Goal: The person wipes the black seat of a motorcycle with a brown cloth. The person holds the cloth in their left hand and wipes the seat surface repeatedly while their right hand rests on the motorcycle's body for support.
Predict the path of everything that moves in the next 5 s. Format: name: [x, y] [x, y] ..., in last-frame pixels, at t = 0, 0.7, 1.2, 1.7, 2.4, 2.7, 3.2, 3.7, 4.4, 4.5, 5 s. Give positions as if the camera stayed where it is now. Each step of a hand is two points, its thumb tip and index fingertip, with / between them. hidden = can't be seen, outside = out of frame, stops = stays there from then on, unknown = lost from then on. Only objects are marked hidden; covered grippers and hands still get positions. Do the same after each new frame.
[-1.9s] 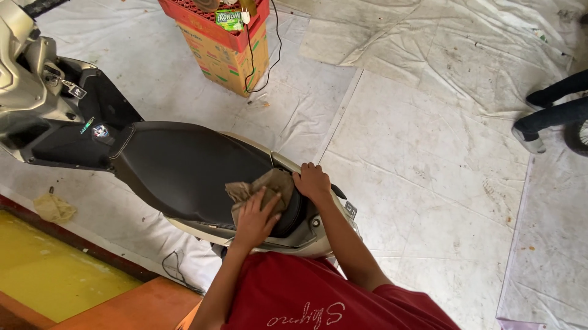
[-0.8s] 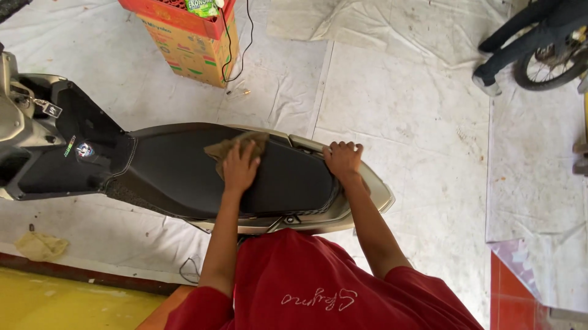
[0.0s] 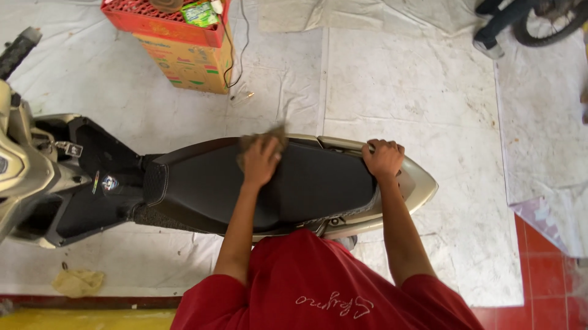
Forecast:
brown cloth: [263, 148] [238, 164] [297, 171] [232, 157] [240, 155] [304, 167] [247, 152] [322, 171] [329, 176] [316, 167] [270, 157]
left hand: [279, 155]/[275, 137] [258, 172]/[249, 156] [313, 188]/[309, 169] [257, 149]/[244, 137] [265, 146]/[251, 134] [324, 189]/[320, 168] [271, 148]/[260, 134] [331, 197]/[327, 172] [338, 202]/[337, 183] [322, 189]/[321, 172] [289, 171]/[281, 157]

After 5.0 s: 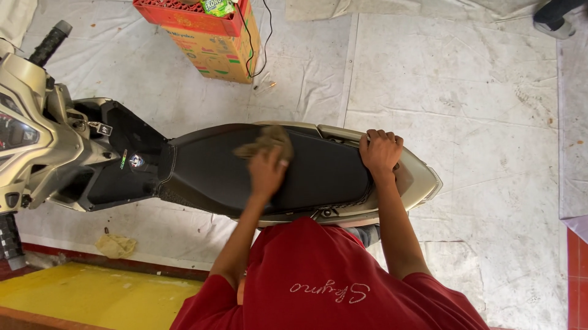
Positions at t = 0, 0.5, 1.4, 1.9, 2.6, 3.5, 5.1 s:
brown cloth: [266, 147] [262, 139] [230, 145] [297, 149] [302, 156] [289, 134] [279, 162]
left hand: [285, 162]/[278, 147] [271, 148]/[255, 135] [242, 153]/[228, 145] [299, 164]/[291, 152] [303, 177]/[299, 166] [280, 146]/[277, 138] [271, 167]/[267, 162]

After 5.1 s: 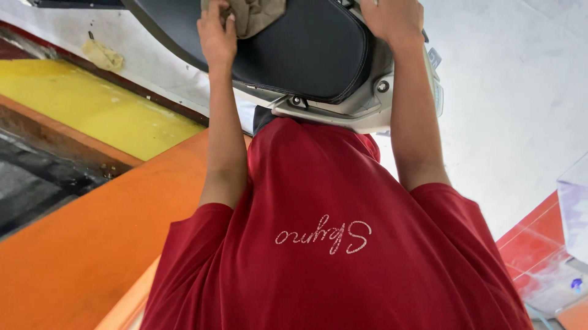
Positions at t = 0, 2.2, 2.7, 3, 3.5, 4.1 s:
brown cloth: [250, 13] hidden [321, 53] [322, 55] [324, 59] [291, 56]

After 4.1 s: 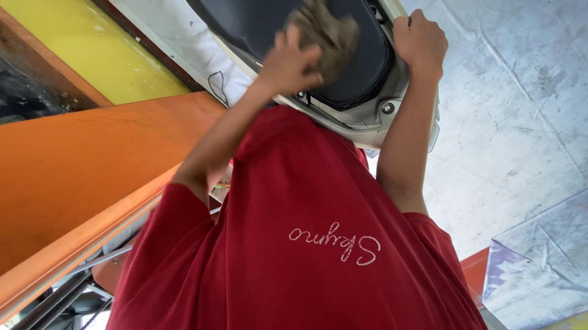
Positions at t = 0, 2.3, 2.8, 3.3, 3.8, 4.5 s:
brown cloth: [322, 41] outside outside [348, 4] outside outside
left hand: [316, 73]/[309, 55] outside outside [326, 11]/outside outside outside
right hand: [405, 21]/[410, 25] [425, 66]/[452, 56] [424, 86]/[455, 93] [431, 82]/[456, 88] [419, 78]/[442, 87] [397, 82]/[423, 85]

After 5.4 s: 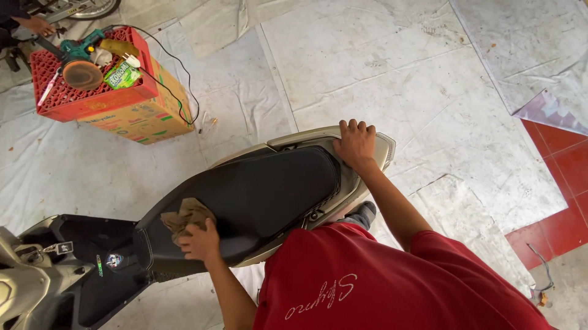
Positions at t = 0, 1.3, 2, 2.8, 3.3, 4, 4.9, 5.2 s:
brown cloth: [187, 220] [262, 175] [274, 175] [260, 185] [234, 191] [225, 198] [267, 184] [211, 182]
left hand: [209, 217]/[192, 226] [267, 189]/[248, 185] [283, 195]/[265, 189] [266, 202]/[249, 198] [251, 204]/[231, 200] [244, 205]/[224, 203] [281, 206]/[262, 198] [227, 189]/[205, 189]

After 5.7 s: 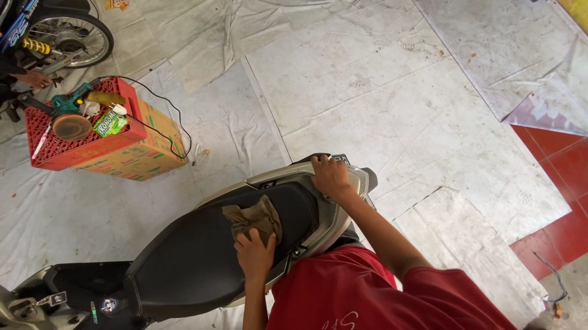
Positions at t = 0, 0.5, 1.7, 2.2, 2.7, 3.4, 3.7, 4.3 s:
brown cloth: [254, 221] [197, 231] [244, 226] [227, 232] [210, 238] [300, 215] [223, 217] [282, 210]
left hand: [272, 235]/[253, 234] [215, 232]/[194, 241] [254, 240]/[237, 232] unknown
right hand: [312, 175]/[319, 158] [306, 179]/[313, 165] [326, 169]/[331, 156] [337, 163]/[342, 148] [351, 164]/[356, 149] [353, 167]/[360, 152] [348, 168]/[356, 153] [341, 189]/[329, 156]

